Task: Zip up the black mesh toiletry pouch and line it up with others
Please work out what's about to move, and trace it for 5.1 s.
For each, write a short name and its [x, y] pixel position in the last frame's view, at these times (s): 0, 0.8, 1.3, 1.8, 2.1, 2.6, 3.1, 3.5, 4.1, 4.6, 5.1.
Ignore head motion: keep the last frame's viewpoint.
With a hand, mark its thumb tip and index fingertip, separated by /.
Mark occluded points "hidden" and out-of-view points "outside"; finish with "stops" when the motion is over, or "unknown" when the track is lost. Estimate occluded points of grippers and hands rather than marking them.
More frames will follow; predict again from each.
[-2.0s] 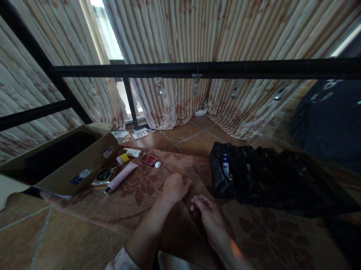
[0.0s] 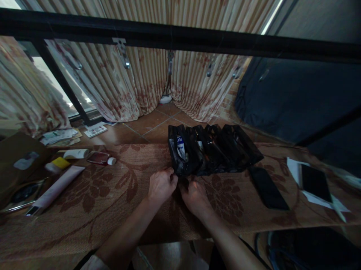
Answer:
black mesh toiletry pouch with a blue and white tube: [179, 151] [170, 162] stops
right hand: [183, 185]/[186, 186] [175, 193]/[182, 192] stops

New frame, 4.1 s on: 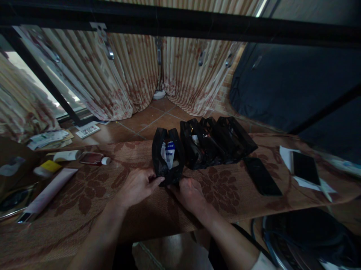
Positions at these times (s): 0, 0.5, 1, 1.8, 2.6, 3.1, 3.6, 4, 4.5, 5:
right hand: [171, 185]/[179, 188] [171, 186]/[178, 187] [171, 186]/[179, 186] [171, 186]/[178, 185] [170, 182]/[175, 180] [171, 181]/[174, 181] [173, 180]/[174, 182] [173, 180]/[174, 183] [172, 181]/[174, 183] [172, 186]/[179, 186]

